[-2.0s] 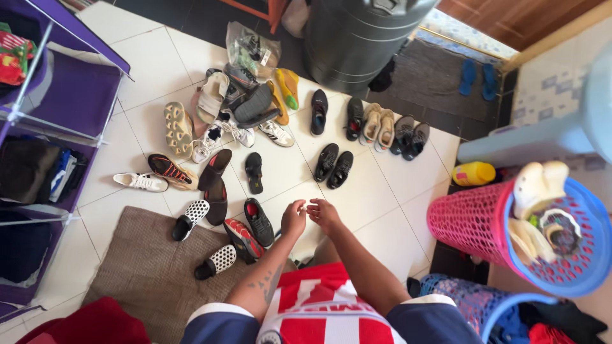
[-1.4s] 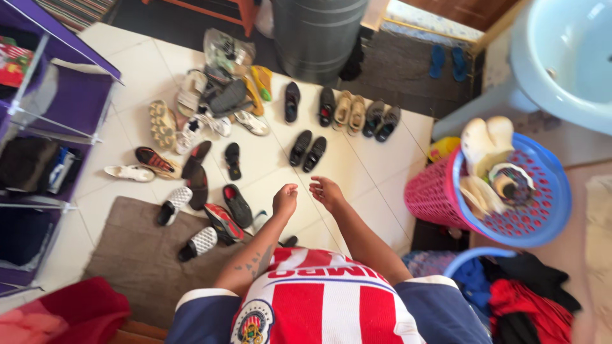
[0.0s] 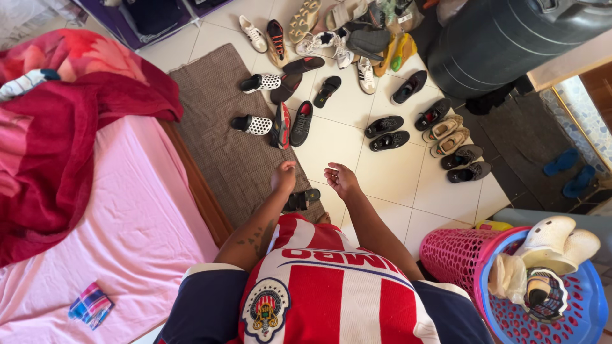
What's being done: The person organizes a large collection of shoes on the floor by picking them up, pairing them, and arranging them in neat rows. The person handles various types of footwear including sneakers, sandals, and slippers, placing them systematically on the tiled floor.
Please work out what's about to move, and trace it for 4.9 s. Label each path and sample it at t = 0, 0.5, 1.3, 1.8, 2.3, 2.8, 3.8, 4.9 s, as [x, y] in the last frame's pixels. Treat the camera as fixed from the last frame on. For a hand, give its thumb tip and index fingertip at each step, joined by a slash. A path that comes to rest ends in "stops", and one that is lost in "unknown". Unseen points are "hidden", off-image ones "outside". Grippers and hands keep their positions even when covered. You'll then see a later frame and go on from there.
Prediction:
dark running shoe with red sole and blue insole: [281, 125] [281, 125] [281, 125] [281, 125] [281, 125] [281, 125] [303, 115] [360, 111]
left hand: [292, 168]/[295, 165] [282, 161]/[285, 158] [261, 145]/[264, 142] [260, 132]/[262, 131] [288, 104]/[291, 103] [282, 94]/[285, 94] [295, 125]/[298, 125] [350, 117]/[345, 125]
right hand: [336, 166]/[330, 165] [330, 158]/[325, 160] [309, 141]/[305, 143] [303, 122]/[299, 126] [305, 97]/[301, 98] [294, 98]/[292, 101] [300, 126]/[309, 125] [364, 128]/[357, 128]

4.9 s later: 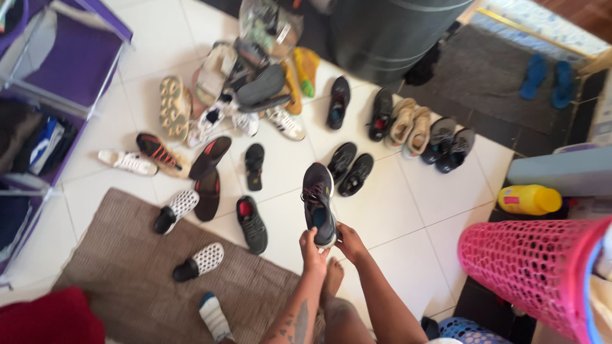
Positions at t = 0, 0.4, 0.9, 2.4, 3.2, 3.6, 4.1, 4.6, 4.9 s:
dark running shoe with red sole and blue insole: [318, 204] [339, 189] [328, 140] [332, 95] [322, 84] stops
left hand: [313, 228]/[312, 230] [342, 214]/[319, 213] [330, 163]/[319, 161] [331, 122]/[327, 126] [329, 120]/[325, 123] [318, 119]/[315, 123] [299, 149]/[308, 157] [292, 231]/[306, 231] [258, 250]/[273, 247]
right hand: [339, 222]/[329, 223] [351, 209]/[348, 210] [332, 166]/[334, 162] [327, 126]/[328, 131] [331, 120]/[336, 124] [330, 124]/[326, 126] [317, 159]/[313, 158] [310, 222]/[307, 221] [292, 246]/[289, 244]

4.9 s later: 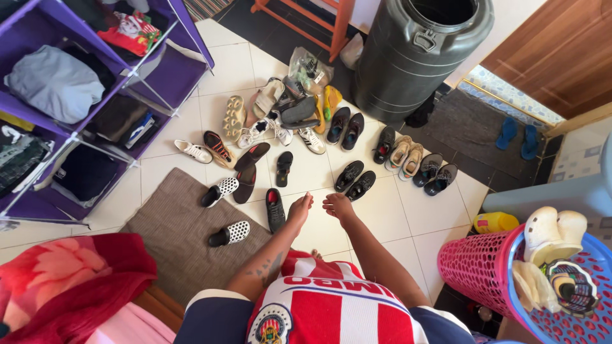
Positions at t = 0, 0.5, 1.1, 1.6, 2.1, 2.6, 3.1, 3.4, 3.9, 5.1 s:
left hand: [309, 193]/[314, 198] [260, 207]/[267, 210] [212, 213]/[220, 212] [204, 179]/[210, 178] [213, 151]/[219, 151] [206, 117]/[211, 121] [198, 102]/[203, 107] [197, 114]/[201, 117] [195, 125]/[199, 129] [185, 131]/[188, 137]
right hand: [328, 195]/[325, 196] [289, 204]/[286, 205] [250, 199]/[247, 201] [233, 168]/[231, 170] [232, 140]/[230, 142] [228, 117]/[225, 117] [222, 104]/[221, 105] [216, 115]/[215, 116] [216, 133]/[217, 134] [192, 153]/[193, 151]

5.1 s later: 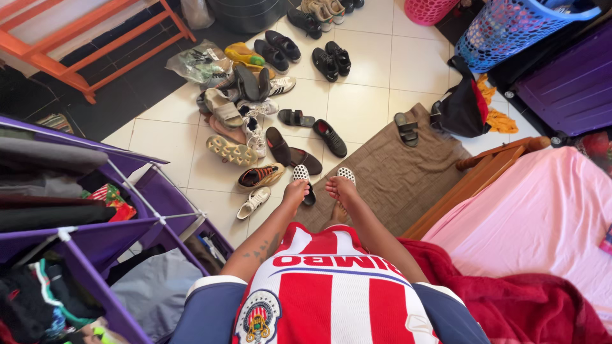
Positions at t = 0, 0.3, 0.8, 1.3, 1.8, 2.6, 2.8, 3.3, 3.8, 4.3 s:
black sneaker with red insole: [330, 139] [330, 139] [330, 139] [330, 139] [330, 139] [332, 128] [335, 128] [347, 110] [369, 77] [385, 77]
left hand: [308, 179]/[311, 180] [338, 168]/[340, 169] [358, 142]/[361, 144] [342, 121]/[344, 119] [339, 121]/[339, 120] [339, 130]/[338, 131] [343, 131]/[344, 132] [368, 119]/[353, 119] [382, 86]/[367, 70] [383, 85]/[375, 70]
right hand: [333, 176]/[329, 177] [360, 162]/[356, 164] [376, 143]/[371, 144] [370, 114]/[365, 117] [341, 124]/[342, 123] [333, 124]/[333, 127] [339, 125]/[337, 125] [361, 107]/[364, 109] [380, 88]/[378, 90] [400, 77]/[402, 67]

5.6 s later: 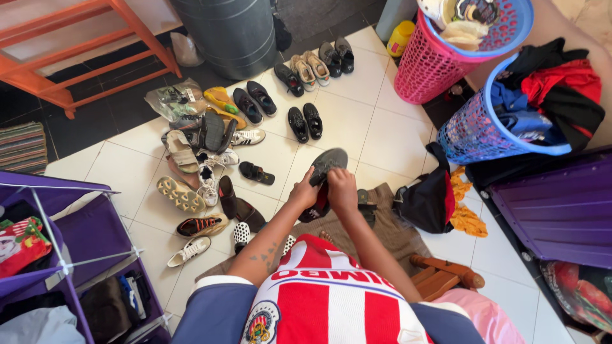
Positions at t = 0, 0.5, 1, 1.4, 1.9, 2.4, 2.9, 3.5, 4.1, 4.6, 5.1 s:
black sneaker with red insole: [322, 182] [334, 184] [329, 170] [321, 149] [308, 100] [306, 75] [297, 77] [284, 84] [276, 83] stops
left hand: [319, 185]/[310, 165] [333, 183]/[318, 171] [325, 172]/[308, 169] [317, 152]/[302, 153] [307, 109]/[292, 111] [312, 86]/[297, 95] [310, 88]/[306, 102] [295, 94]/[294, 104] [296, 95]/[296, 104] [297, 85]/[302, 91] [303, 93]/[309, 96]
right hand: [331, 179]/[330, 175] [346, 176]/[349, 172] [351, 175]/[353, 177] [337, 153]/[341, 159] [320, 113]/[325, 124] [324, 96]/[329, 102] [317, 104]/[320, 98] [301, 108]/[304, 111] [301, 110]/[307, 106] [307, 87]/[309, 90] [311, 93]/[312, 98]

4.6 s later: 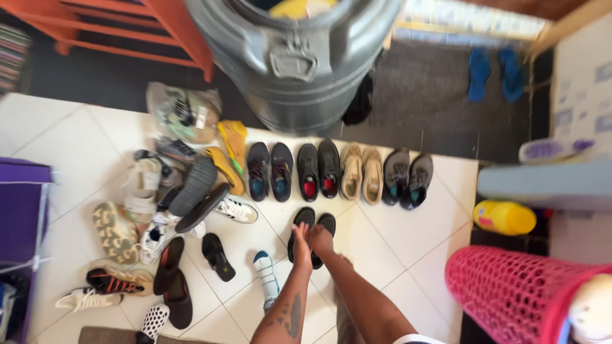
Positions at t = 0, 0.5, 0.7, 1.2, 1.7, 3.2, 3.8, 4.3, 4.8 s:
left hand: [293, 225]/[302, 221] [251, 310]/[273, 289] outside/[243, 322] outside outside outside outside outside outside
right hand: [310, 226]/[311, 226] [270, 303]/[272, 302] [237, 330]/[242, 323] outside outside outside outside outside outside

